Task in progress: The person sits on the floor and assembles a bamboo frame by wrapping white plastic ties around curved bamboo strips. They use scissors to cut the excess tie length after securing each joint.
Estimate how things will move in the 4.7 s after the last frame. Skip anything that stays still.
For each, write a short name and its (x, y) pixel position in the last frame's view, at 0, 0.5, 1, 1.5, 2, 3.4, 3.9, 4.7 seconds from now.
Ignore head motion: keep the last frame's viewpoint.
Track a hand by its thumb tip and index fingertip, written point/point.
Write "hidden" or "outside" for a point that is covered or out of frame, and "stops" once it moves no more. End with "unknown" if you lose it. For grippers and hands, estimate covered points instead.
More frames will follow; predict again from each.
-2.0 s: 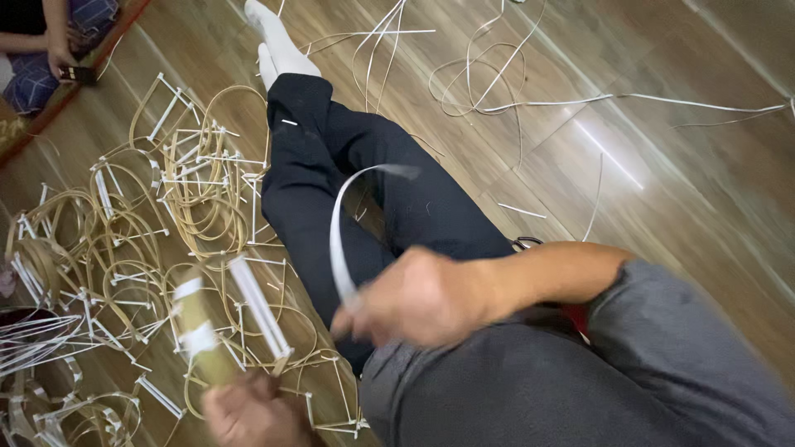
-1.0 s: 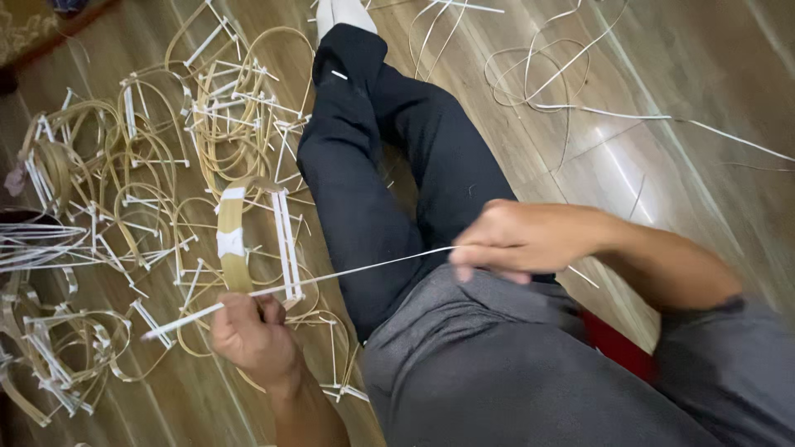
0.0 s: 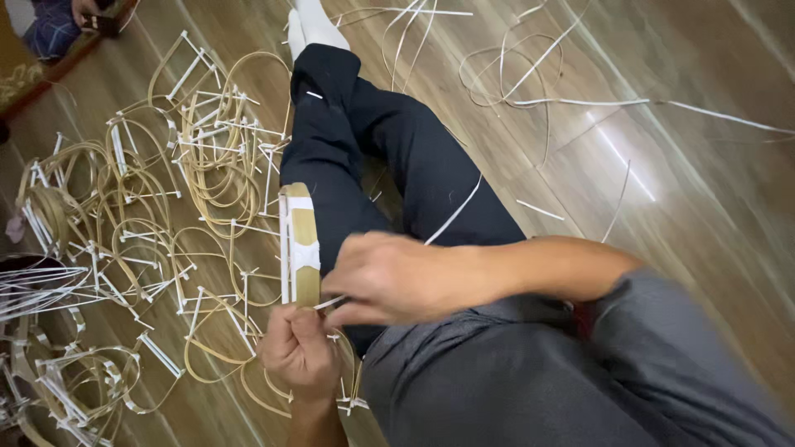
bamboo frame with white wrapped bands: (299, 248) (317, 236) (341, 241) (402, 277) (389, 267) (301, 229) (239, 232) (309, 226)
white plastic tie: (441, 230) (471, 228) (476, 228) (322, 322) (315, 294) (297, 356) (313, 266) (468, 286)
left hand: (299, 309)/(314, 314) (312, 296)/(319, 306) (310, 301)/(326, 309) (334, 344)/(356, 350) (339, 307)/(366, 314) (273, 284)/(290, 295) (229, 291)/(244, 297) (302, 300)/(316, 305)
right hand: (344, 324)/(334, 290) (336, 303)/(360, 297) (336, 308)/(358, 294) (310, 302)/(300, 301) (296, 296)/(285, 296) (344, 331)/(331, 328) (391, 313)/(378, 305) (352, 277)/(350, 283)

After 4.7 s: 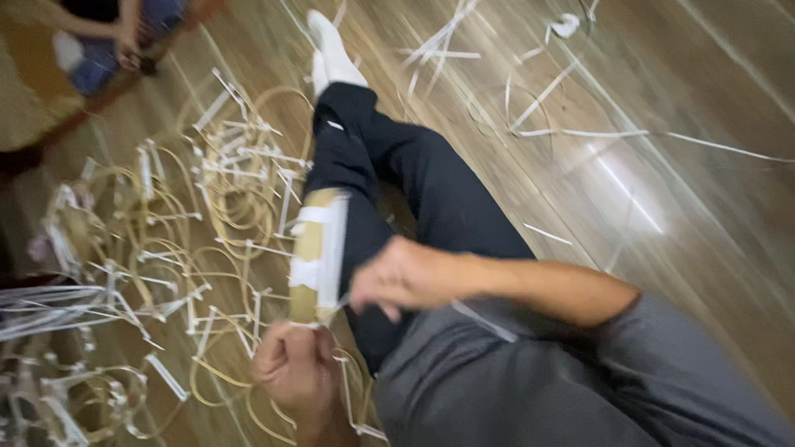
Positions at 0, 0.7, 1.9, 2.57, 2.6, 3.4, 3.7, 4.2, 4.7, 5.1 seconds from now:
bamboo frame with white wrapped bands: (316, 258) (299, 262) (234, 272) (327, 259) (325, 259) (314, 267) (399, 283) (329, 262) (297, 264) (293, 262)
white plastic tie: (466, 310) (300, 316) (347, 329) (346, 362) (345, 367) (319, 322) (323, 320) (318, 320) (330, 305) (389, 291)
left hand: (308, 328)/(322, 334) (343, 310)/(346, 312) (328, 297)/(324, 299) (304, 313)/(315, 328) (303, 313)/(314, 328) (308, 323)/(311, 330) (363, 333)/(375, 332) (354, 315)/(357, 305) (304, 314)/(311, 322) (275, 311)/(289, 329)
right hand: (355, 303)/(354, 311) (361, 324)/(341, 279) (357, 415)/(353, 397) (369, 337)/(352, 324) (369, 337)/(352, 325) (348, 327)/(344, 322) (321, 311)/(310, 310) (384, 322)/(360, 283) (361, 308)/(355, 300) (391, 245)/(383, 224)

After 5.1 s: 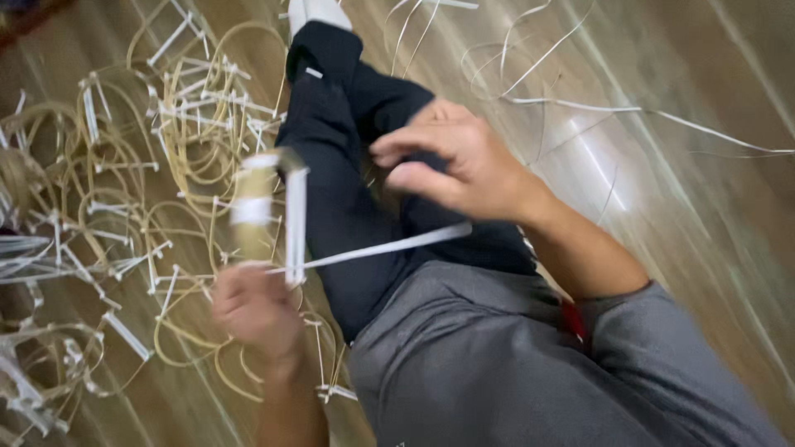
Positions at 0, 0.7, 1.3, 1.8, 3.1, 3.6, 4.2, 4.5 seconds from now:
bamboo frame with white wrapped bands: (266, 214) (372, 242) (310, 198) (339, 247) (349, 329) (337, 321) (331, 315) (327, 321)
white plastic tie: (373, 250) (295, 275) (159, 293) (323, 279) (408, 249) (411, 261) (359, 287) (351, 273)
left hand: (246, 267)/(261, 287) (328, 287)/(344, 284) (345, 278)/(336, 260) (279, 283)/(292, 285) (356, 249)/(349, 220) (343, 265)/(347, 256) (377, 339)/(375, 324) (344, 295)/(341, 281)
right hand: (384, 201)/(376, 176) (291, 263)/(280, 258) (337, 307)/(306, 284) (359, 290)/(345, 287) (365, 250)/(336, 233) (364, 252)/(343, 244) stops

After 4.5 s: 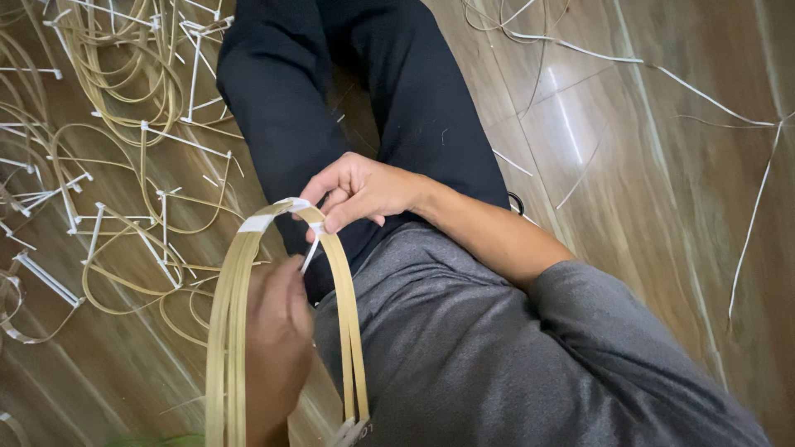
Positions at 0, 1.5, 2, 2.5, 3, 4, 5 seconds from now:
white plastic tie: (309, 255) (320, 249) (329, 246) (327, 245) (325, 245) (322, 276) (299, 227)
left hand: (300, 281)/(297, 264) (332, 254)/(330, 249) (331, 258)/(331, 250) (335, 252)/(330, 245) (334, 255)/(329, 261) (302, 231)/(299, 224) (266, 233)/(267, 233)
right hand: (324, 227)/(296, 215) (335, 232)/(305, 213) (338, 233)/(306, 213) (336, 235)/(307, 216) (335, 231)/(306, 211) (330, 236)/(288, 201) (321, 239)/(275, 207)

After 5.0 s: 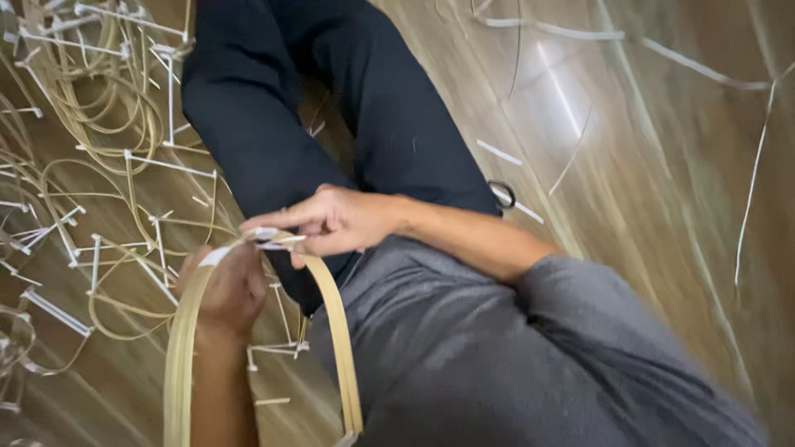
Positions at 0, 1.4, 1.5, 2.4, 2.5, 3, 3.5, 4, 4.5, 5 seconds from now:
bamboo frame with white wrapped bands: (255, 323) (125, 275) (112, 284) (180, 282) (160, 287) (172, 283) (200, 301) hidden hidden hidden
white plastic tie: (281, 241) (137, 178) (150, 188) outside outside hidden hidden hidden hidden hidden
black-handled scissors: (501, 195) (487, 173) (500, 146) (190, 305) (206, 307) (209, 306) (419, 107) (478, 91) hidden hidden
bamboo loop with white crossbar: hidden hidden hidden hidden hidden hidden (106, 292) (106, 292) (128, 267) (192, 247)
left hand: (250, 249)/(250, 250) (121, 333)/(131, 339) (118, 339)/(130, 344) (106, 394)/(144, 371) (96, 408)/(136, 377) (136, 387)/(154, 376) (197, 339)/(200, 335) (181, 346)/(180, 347) (213, 270)/(198, 282) (233, 259)/(225, 265)
right hand: (302, 251)/(252, 225) (485, 191)/(498, 169) (494, 172)/(507, 147) (244, 311)/(212, 286) (259, 306)/(230, 279) (244, 319)/(244, 292) (374, 118)/(399, 132) (440, 97)/(454, 114) (425, 130)/(442, 135) (435, 126)/(449, 132)

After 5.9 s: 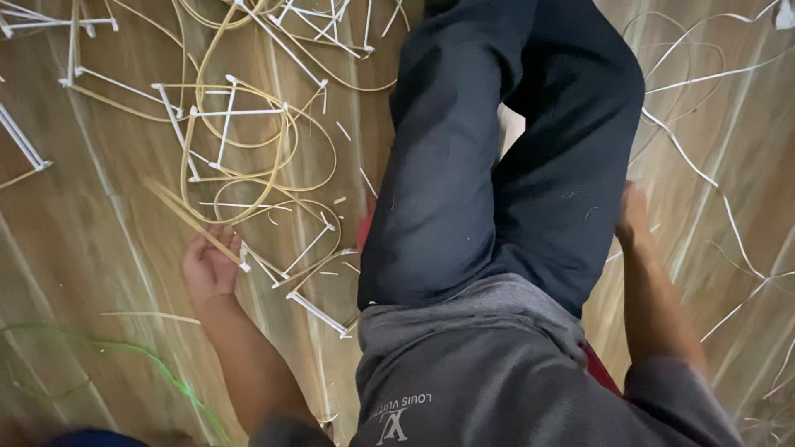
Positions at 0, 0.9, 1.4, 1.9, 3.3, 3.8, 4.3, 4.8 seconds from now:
bamboo loop with white crossbar: (234, 161) (274, 227) (377, 179) (392, 187) (343, 185) (341, 155) (350, 49) hidden
bamboo loop with white crossbar: (201, 226) (220, 222) (299, 171) (298, 179) (317, 185) (306, 153) (196, 167) (222, 154)
left hand: (202, 230)/(209, 219) (241, 237)/(229, 215) (341, 245)/(335, 224) (314, 214)/(314, 199) (297, 202)/(307, 216) (297, 201)/(308, 214) (258, 215)/(259, 211) (295, 179)/(290, 170)
right hand: (589, 158)/(585, 159) (468, 193)/(462, 166) (338, 216)/(317, 186) (341, 230)/(322, 201) (351, 166)/(321, 149) (346, 155)/(346, 135) (327, 112)/(333, 90) (336, 140)/(336, 114)

